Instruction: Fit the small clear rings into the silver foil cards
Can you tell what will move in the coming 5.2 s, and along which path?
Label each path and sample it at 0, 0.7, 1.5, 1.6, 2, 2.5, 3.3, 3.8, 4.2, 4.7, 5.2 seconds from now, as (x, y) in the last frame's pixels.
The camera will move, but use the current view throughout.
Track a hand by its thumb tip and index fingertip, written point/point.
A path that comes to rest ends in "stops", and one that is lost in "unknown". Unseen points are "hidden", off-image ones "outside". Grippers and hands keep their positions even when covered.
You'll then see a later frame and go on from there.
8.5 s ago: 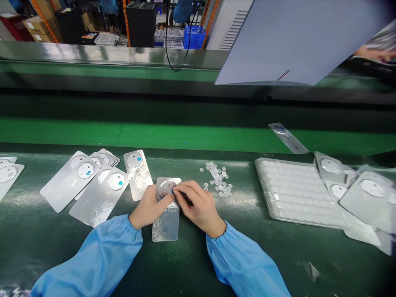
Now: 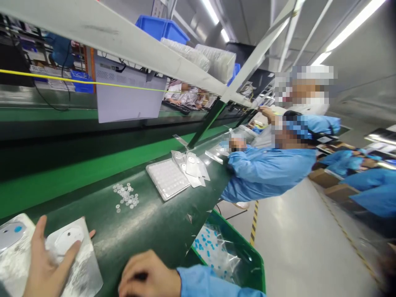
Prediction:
silver foil card: (75, 260) (88, 268) (90, 270) (90, 270) (91, 269) (94, 269) (92, 184) (80, 176) stops
silver foil card: (15, 252) (15, 252) (15, 252) (15, 252) (15, 252) (15, 252) (29, 255) (75, 254) (82, 268) (89, 275) (88, 273)
left hand: (85, 235)/(58, 216) (91, 239)/(94, 234) (97, 242)/(99, 235) (97, 243)/(99, 233) (93, 243)/(78, 218) (91, 245)/(69, 219) (41, 230)/(8, 215) (78, 230)/(67, 212) (84, 237)/(91, 223) (95, 251)/(102, 227) (95, 249)/(101, 235)
right hand: (119, 278)/(120, 278) (92, 235)/(91, 238) (90, 241)/(97, 249) (91, 242)/(98, 247) (90, 239)/(95, 247) (87, 241)/(99, 248) (81, 183)/(92, 190) (71, 260)/(79, 266) (100, 230)/(93, 233) (97, 241)/(87, 241) (96, 240)/(91, 245)

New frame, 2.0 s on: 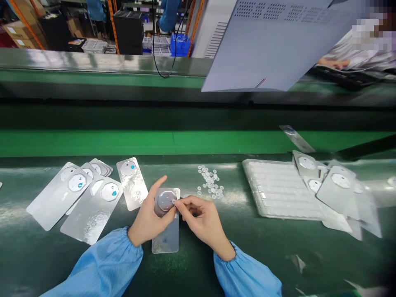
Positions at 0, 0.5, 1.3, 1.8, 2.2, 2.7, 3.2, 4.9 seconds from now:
silver foil card: (166, 221) (167, 223) (181, 152) (172, 140) stops
silver foil card: (132, 182) (132, 182) (133, 186) (163, 207) (164, 219) (167, 227) (166, 225) hidden
left hand: (176, 207)/(166, 178) (174, 207)/(158, 175) (141, 174)/(126, 153) (172, 192)/(160, 169) (172, 198)/(173, 187) (175, 213)/(181, 195) (175, 211)/(181, 202) unknown
right hand: (175, 203)/(174, 210) (172, 203)/(178, 213) (183, 149)/(185, 159) (162, 211)/(162, 215) (186, 201)/(177, 198) (178, 207)/(171, 202) (178, 206)/(173, 207) (212, 198)/(217, 187)

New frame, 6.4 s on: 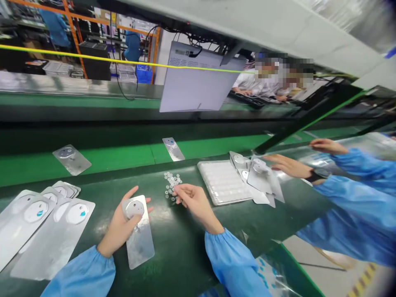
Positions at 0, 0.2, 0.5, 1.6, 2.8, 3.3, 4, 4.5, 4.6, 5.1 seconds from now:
silver foil card: (138, 232) (135, 232) (126, 235) (128, 241) (132, 230) (126, 234) (133, 222) (112, 221) (128, 221) (155, 231)
small clear ring: (174, 191) (166, 198) (152, 209) (149, 213) (147, 212) hidden hidden hidden hidden hidden
left hand: (146, 212)/(138, 190) (146, 214)/(135, 192) (147, 214)/(141, 207) (148, 214)/(152, 210) (144, 212)/(142, 192) (139, 209)/(138, 189) (130, 198)/(137, 189) (119, 196)/(140, 194) (122, 196)/(139, 194) (130, 199)/(126, 200)
right hand: (174, 189)/(172, 193) (167, 196)/(166, 201) (153, 209)/(154, 216) (150, 213)/(152, 221) (144, 212)/(154, 218) (143, 224)/(150, 239) (152, 221)/(148, 223) (149, 222)/(140, 216) (154, 213)/(151, 206) (162, 222)/(157, 220)

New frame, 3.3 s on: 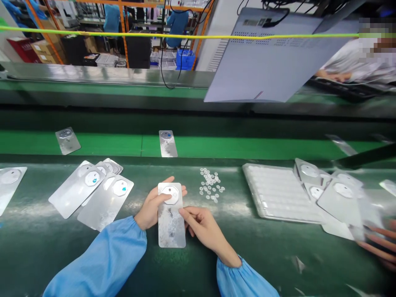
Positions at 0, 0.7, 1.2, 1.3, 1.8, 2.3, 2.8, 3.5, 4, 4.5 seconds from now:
silver foil card: (171, 214) (180, 206) (161, 200) (175, 204) (199, 221) (320, 228) outside stops
silver foil card: (168, 144) (168, 144) (168, 144) (168, 144) (168, 144) (168, 144) (168, 144) (168, 144) (109, 138) (179, 208)
left hand: (174, 195)/(174, 177) (167, 183)/(172, 177) (155, 180)/(175, 182) (158, 180)/(174, 182) (167, 184)/(162, 184) (187, 202)/(180, 198) (166, 178)/(184, 178) (174, 183)/(189, 183) (119, 121)/(123, 120) (179, 192)/(178, 190)
right hand: (178, 211)/(182, 226) (186, 210)/(181, 211) (184, 211)/(176, 203) (190, 203)/(187, 196) (197, 214)/(190, 211) (298, 216)/(277, 219) (216, 192)/(212, 185) (195, 190)/(189, 189) (211, 197)/(200, 189) (175, 208)/(176, 218)

